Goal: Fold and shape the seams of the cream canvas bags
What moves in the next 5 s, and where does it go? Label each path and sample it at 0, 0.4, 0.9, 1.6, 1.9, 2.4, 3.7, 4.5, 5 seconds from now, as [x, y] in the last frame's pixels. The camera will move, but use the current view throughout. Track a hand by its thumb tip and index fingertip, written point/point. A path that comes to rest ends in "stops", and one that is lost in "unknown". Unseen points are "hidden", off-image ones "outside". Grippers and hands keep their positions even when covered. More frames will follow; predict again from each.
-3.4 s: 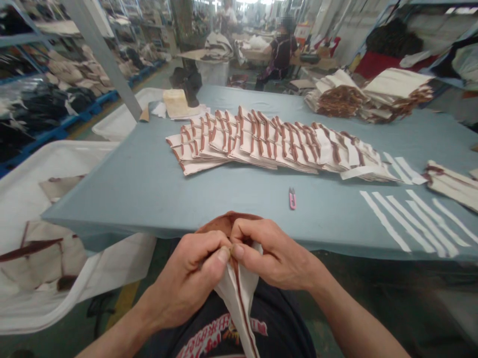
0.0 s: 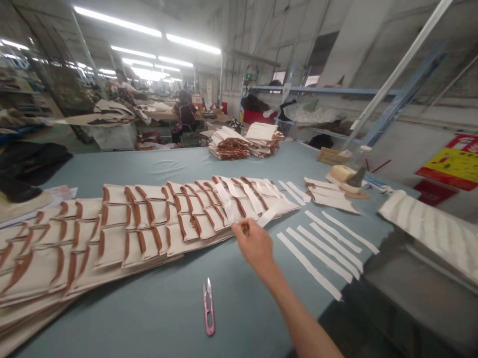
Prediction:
white fabric strip: [227, 203] [224, 198] outside hidden hidden hidden hidden hidden hidden
right hand: [235, 226]/[238, 230] [227, 204]/[226, 207] outside/[139, 357] unknown

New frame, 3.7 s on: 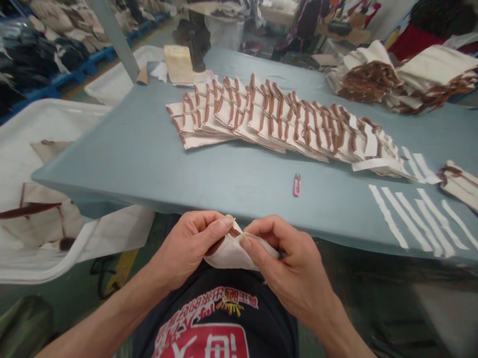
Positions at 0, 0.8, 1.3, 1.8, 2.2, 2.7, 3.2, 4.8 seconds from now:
cream canvas bag with brown trim: [232, 255] [226, 257] [229, 250] [228, 240] [232, 246] [230, 262] [240, 263] [217, 243]
white fabric strip: [250, 244] [237, 243] [242, 237] [247, 248] [251, 258] [242, 266] [263, 265] [233, 250]
left hand: [239, 221]/[231, 245] [234, 223]/[220, 248] [235, 220]/[219, 245] [237, 236]/[236, 237] [232, 247]/[233, 249] [222, 248]/[218, 255] [244, 250]/[247, 255] [226, 212]/[224, 224]
right hand: [242, 237]/[243, 246] [233, 233]/[241, 243] [234, 232]/[242, 239] [232, 230]/[240, 235] [229, 244]/[240, 244] [229, 238]/[239, 256] [268, 241]/[251, 252] [259, 288]/[259, 298]

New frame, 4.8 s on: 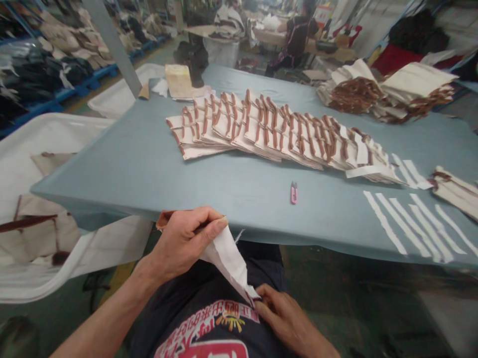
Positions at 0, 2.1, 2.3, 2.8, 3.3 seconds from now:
cream canvas bag with brown trim: [217, 254] [217, 260] [218, 259] [227, 264] [211, 270]
white fabric strip: [232, 261] [230, 300] [233, 296] [239, 312] [220, 331]
left hand: [225, 223]/[223, 235] [205, 256]/[225, 253] [214, 256]/[229, 257] [233, 257]/[216, 276] [224, 274]/[207, 289]
right hand: [260, 301]/[260, 312] [225, 254]/[241, 265] [229, 238]/[244, 259] [237, 260]/[247, 281] [228, 275]/[234, 294]

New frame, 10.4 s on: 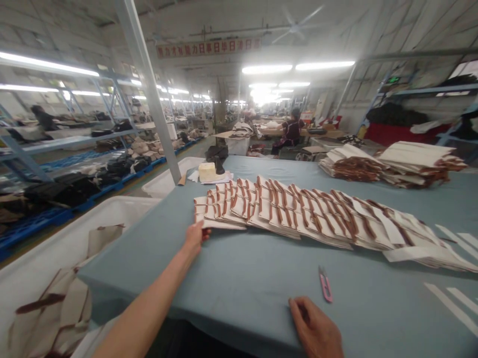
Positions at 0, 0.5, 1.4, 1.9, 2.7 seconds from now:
cream canvas bag with brown trim: [217, 221] [199, 293] outside outside outside
left hand: [207, 218]/[208, 221] [195, 315]/[195, 317] outside outside outside
right hand: [291, 301]/[293, 313] [247, 342]/[252, 313] outside outside outside

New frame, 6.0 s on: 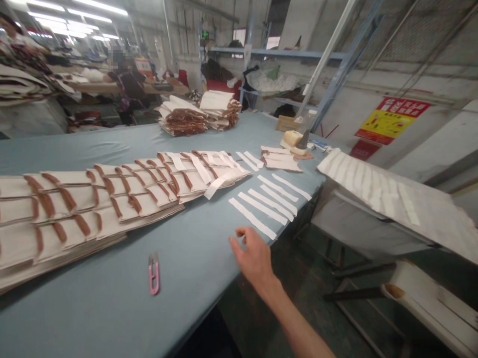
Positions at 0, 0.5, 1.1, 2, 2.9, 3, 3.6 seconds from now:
white fabric strip: [252, 219] [249, 220] outside hidden hidden hidden hidden
right hand: [232, 239]/[234, 235] [233, 210]/[236, 207] unknown

